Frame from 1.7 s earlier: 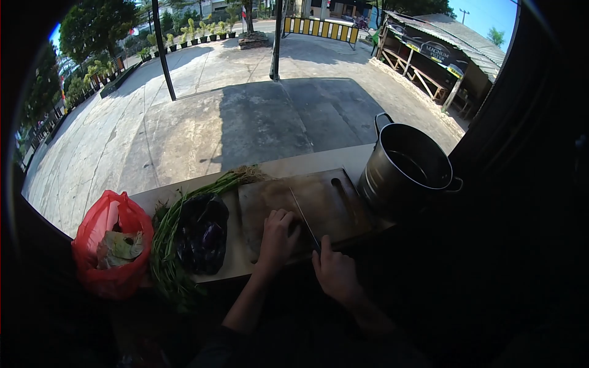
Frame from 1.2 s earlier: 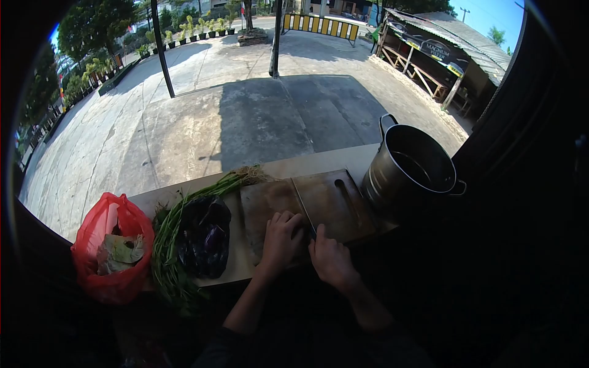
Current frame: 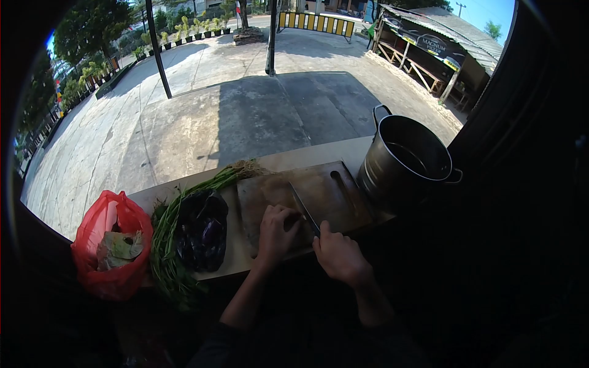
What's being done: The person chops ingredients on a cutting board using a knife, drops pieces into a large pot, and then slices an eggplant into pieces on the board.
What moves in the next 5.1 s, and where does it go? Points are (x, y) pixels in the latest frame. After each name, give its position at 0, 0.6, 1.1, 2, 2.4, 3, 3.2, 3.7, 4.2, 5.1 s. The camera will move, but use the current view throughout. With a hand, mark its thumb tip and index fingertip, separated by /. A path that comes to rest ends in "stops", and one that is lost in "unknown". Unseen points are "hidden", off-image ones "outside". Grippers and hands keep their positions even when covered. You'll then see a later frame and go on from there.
kitchen knife with black handle: (307, 213) (302, 208) (305, 213) (302, 211) (295, 205) (299, 212) (296, 208) (295, 212) (302, 213) (310, 227)
left hand: (298, 221)/(297, 213) (300, 225)/(298, 216) (297, 222)/(295, 215) (295, 221)/(293, 215) (296, 221)/(293, 216) (295, 222)/(292, 215) (294, 221)/(292, 215) (291, 221)/(290, 214) (286, 222)/(287, 215) (308, 221)/(313, 217)
right hand: (315, 237)/(325, 236) (307, 238)/(318, 235) (313, 236)/(324, 235) (308, 235)/(319, 233) (302, 231)/(312, 227) (305, 237)/(316, 235) (301, 239)/(313, 236) (309, 240)/(317, 231) (323, 241)/(330, 230) (325, 248)/(330, 232)

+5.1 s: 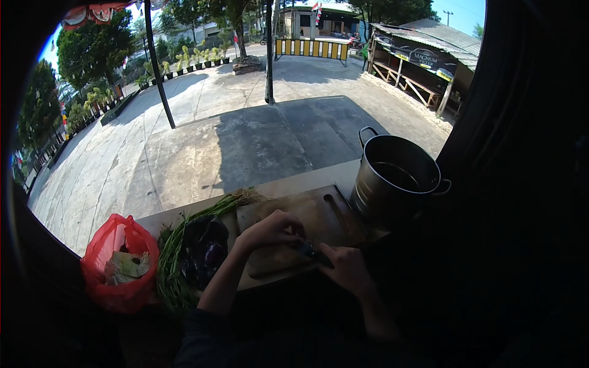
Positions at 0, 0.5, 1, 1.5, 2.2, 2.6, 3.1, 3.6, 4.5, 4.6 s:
kitchen knife with black handle: (304, 247) (300, 240) (303, 236) (305, 241) (309, 250) (339, 236) (330, 232) (328, 236) (319, 223) (320, 225)
left hand: (301, 242)/(306, 237) (269, 216)/(266, 212) (273, 238)/(273, 232) (281, 241)/(280, 236) (314, 239)/(314, 233) (299, 234)/(298, 229) (304, 238)/(304, 234) (318, 242)/(318, 236) stops
right hand: (319, 266)/(322, 251) (321, 263)/(326, 251) (323, 258)/(328, 247) (320, 260)/(326, 247) (323, 266)/(326, 252) (341, 253)/(348, 251) (338, 257)/(345, 257) (335, 259)/(342, 261) (327, 248)/(337, 248) (330, 249)/(339, 251)

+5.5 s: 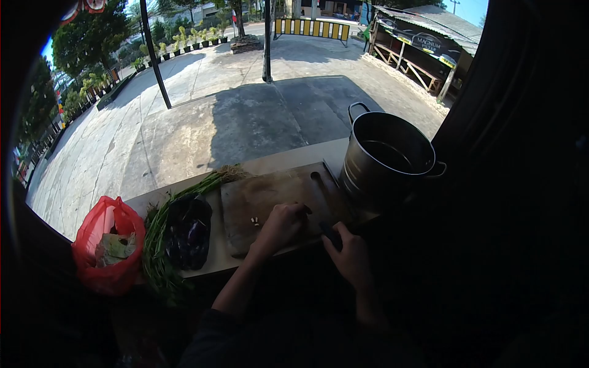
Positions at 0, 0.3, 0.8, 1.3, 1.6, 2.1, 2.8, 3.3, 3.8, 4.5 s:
kitchen knife with black handle: (319, 216) (333, 221) (332, 214) (333, 210) (308, 220) (304, 223) (327, 228) (324, 234) (279, 231) (292, 217)
left hand: (304, 217)/(306, 213) (306, 218)/(308, 218) (362, 162)/(365, 155) (334, 150)/(342, 144) (269, 209)/(269, 201) (275, 215)/(279, 209) (362, 154)/(366, 146) (344, 147)/(354, 136) (243, 223)/(252, 214) (266, 218)/(265, 213)
right hand: (324, 237)/(333, 234) (332, 238)/(341, 236) (343, 238)/(353, 232) (340, 237)/(348, 230) (315, 238)/(322, 232) (314, 239)/(323, 237) (329, 242)/(335, 237) (323, 246)/(330, 240) (287, 248)/(296, 244) (302, 243)/(310, 243)

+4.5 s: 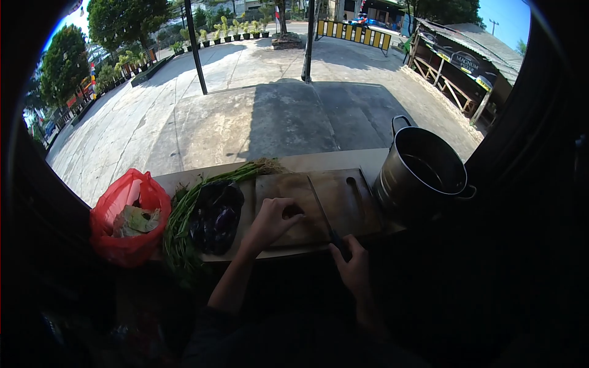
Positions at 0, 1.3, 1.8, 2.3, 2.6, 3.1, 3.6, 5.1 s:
kitchen knife with black handle: (325, 218) (317, 209) (333, 212) (351, 215) (362, 213) (366, 228) (321, 220) (319, 216)
left hand: (300, 215)/(300, 210) (308, 221)/(309, 214) (316, 217)/(316, 212) (323, 217)/(325, 215) (340, 205)/(339, 199) (429, 157)/(432, 152) (292, 186)/(293, 177) (312, 223)/(311, 216)
right hand: (330, 245)/(338, 245) (323, 232)/(330, 233) (341, 236)/(343, 237) (358, 241)/(359, 239) (369, 242)/(369, 239) (369, 249)/(370, 246) (332, 246)/(333, 243) (323, 242)/(331, 245)

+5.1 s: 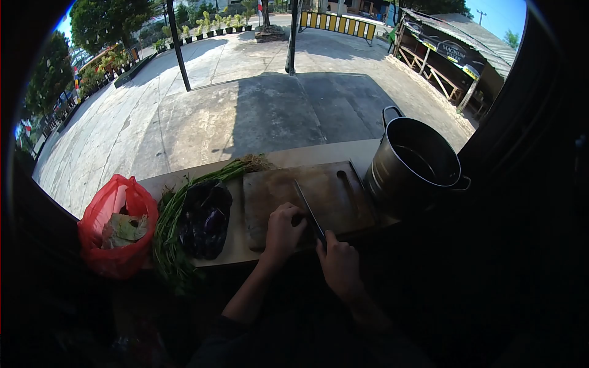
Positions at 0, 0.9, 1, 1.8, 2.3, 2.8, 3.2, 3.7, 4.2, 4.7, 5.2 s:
kitchen knife with black handle: (311, 213) (320, 211) (316, 215) (311, 212) (309, 204) (325, 207) (342, 212) (358, 224) (347, 216) (304, 224) (288, 224)
left hand: (304, 221)/(303, 214) (304, 216)/(302, 213) (304, 216)/(302, 212) (304, 217)/(302, 211) (304, 217)/(302, 213) (309, 213)/(306, 207) (312, 207)/(309, 202) (426, 140)/(427, 134) (356, 162)/(358, 156) (279, 223)/(276, 216) (278, 223)/(272, 214)
right hand: (317, 240)/(325, 243) (330, 234)/(333, 237) (324, 238)/(329, 241) (313, 243)/(321, 247) (313, 233)/(321, 236) (332, 235)/(335, 236) (349, 242)/(349, 243) (364, 245)/(361, 244) (356, 245)/(356, 243) (316, 247)/(318, 245) (301, 250)/(305, 242)

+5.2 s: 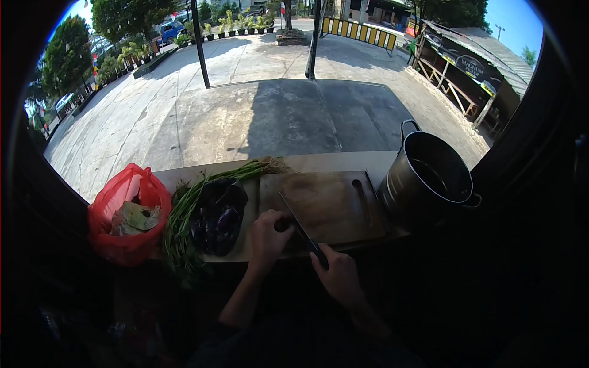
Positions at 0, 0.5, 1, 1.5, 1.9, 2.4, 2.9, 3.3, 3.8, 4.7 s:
kitchen knife with black handle: (302, 228) (296, 223) (316, 227) (350, 225) (376, 224) (384, 223) (376, 229) (368, 231) (374, 241) (309, 225)
left hand: (291, 226)/(286, 216) (291, 227)/(285, 220) (296, 222)/(292, 217) (310, 212)/(307, 209) (439, 167)/(437, 161) (423, 164)/(426, 164) (380, 216)/(381, 210) (417, 187)/(425, 184) (431, 164)/(439, 161) (235, 218)/(226, 204)
right hand: (312, 255)/(317, 247) (307, 247)/(313, 240) (332, 256)/(337, 243) (362, 253)/(367, 241) (384, 251)/(390, 238) (389, 248)/(394, 235) (384, 249)/(390, 235) (383, 260)/(389, 247) (383, 267)/(389, 257) (321, 254)/(324, 249)

